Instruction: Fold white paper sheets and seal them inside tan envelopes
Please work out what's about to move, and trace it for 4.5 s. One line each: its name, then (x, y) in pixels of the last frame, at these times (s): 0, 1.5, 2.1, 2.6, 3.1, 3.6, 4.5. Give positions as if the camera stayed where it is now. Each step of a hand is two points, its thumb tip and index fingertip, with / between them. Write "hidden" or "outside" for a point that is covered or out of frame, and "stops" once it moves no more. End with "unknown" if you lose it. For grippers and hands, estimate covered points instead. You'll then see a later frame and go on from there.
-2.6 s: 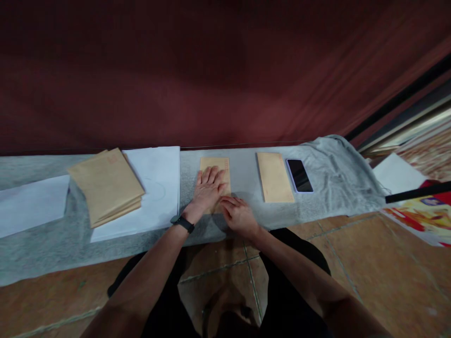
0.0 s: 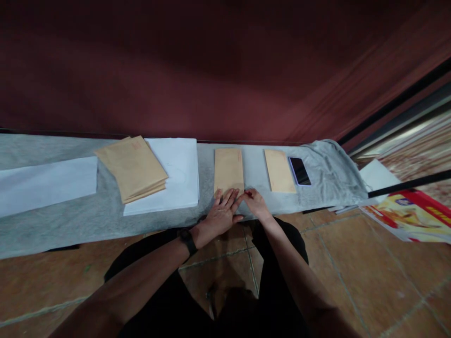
tan envelope: (229, 174) (229, 174) (229, 174) (229, 174) (229, 174) (230, 173) (274, 162)
left hand: (241, 218)/(244, 197) (242, 220)/(242, 200) (241, 219)/(242, 199) (239, 220)/(240, 202) (224, 202)/(229, 195) (221, 200)/(228, 195) (231, 200)/(234, 196)
right hand: (245, 195)/(243, 195) (245, 189)/(243, 185) (228, 170)/(233, 160) (234, 185)/(233, 173) (239, 206)/(236, 194) (246, 198)/(245, 191) (275, 180)/(280, 186)

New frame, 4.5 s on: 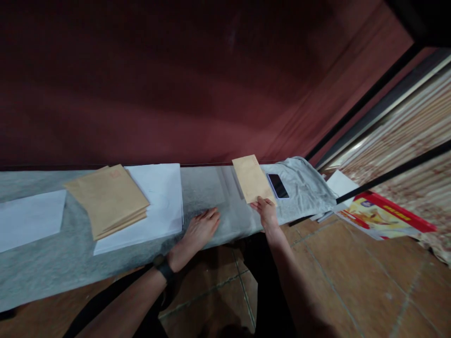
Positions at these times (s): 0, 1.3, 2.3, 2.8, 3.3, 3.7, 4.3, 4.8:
tan envelope: (254, 180) (262, 188) stops
white paper sheet: (146, 205) (146, 205) (149, 203) (202, 200) (209, 203) (221, 199) (219, 198) (218, 197)
left hand: (216, 221)/(219, 217) (183, 220)/(177, 206) (172, 226)/(176, 229) (224, 223)/(230, 222) (238, 228)/(241, 226) (236, 222)/(235, 207) (222, 208)/(218, 196) (220, 202)/(218, 192)
right hand: (256, 196)/(261, 202) (264, 203)/(265, 206) (256, 205)/(258, 209) (233, 205)/(231, 206) (236, 211)/(236, 203) (246, 209)/(245, 203) (244, 208)/(244, 203) (223, 195)/(218, 192)

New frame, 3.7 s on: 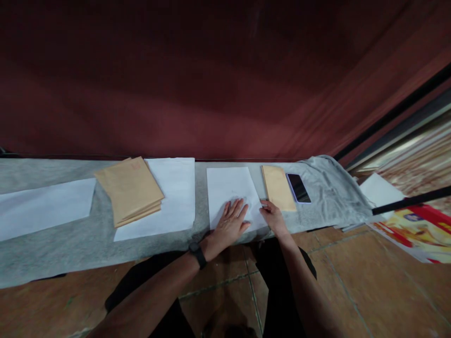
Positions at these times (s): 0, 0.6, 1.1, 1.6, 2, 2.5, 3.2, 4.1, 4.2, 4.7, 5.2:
left hand: (248, 224)/(248, 207) (234, 207)/(231, 194) (233, 201)/(231, 190) (225, 187)/(219, 176) (218, 184)/(210, 175) (228, 207)/(226, 192) (223, 202)/(219, 188) (222, 180)/(219, 171) (221, 180)/(216, 170) (227, 184)/(225, 174) (224, 195)/(221, 183)
right hand: (260, 210)/(260, 203) (258, 209)/(258, 203) (236, 194)/(231, 190) (235, 187)/(238, 178) (243, 187)/(249, 179) (232, 204)/(232, 191) (241, 199)/(245, 187) (232, 178)/(233, 170) (234, 177)/(236, 169) (235, 180)/(236, 172) (242, 192)/(245, 181)

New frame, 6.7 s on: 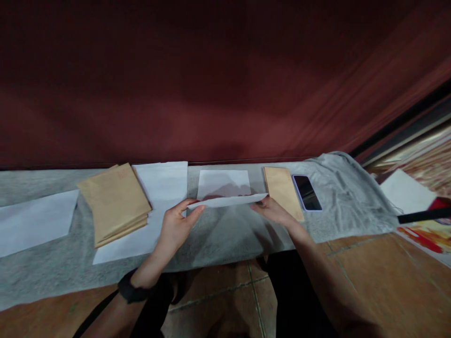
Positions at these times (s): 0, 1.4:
left hand: (203, 206)/(202, 206) (203, 204)/(204, 190)

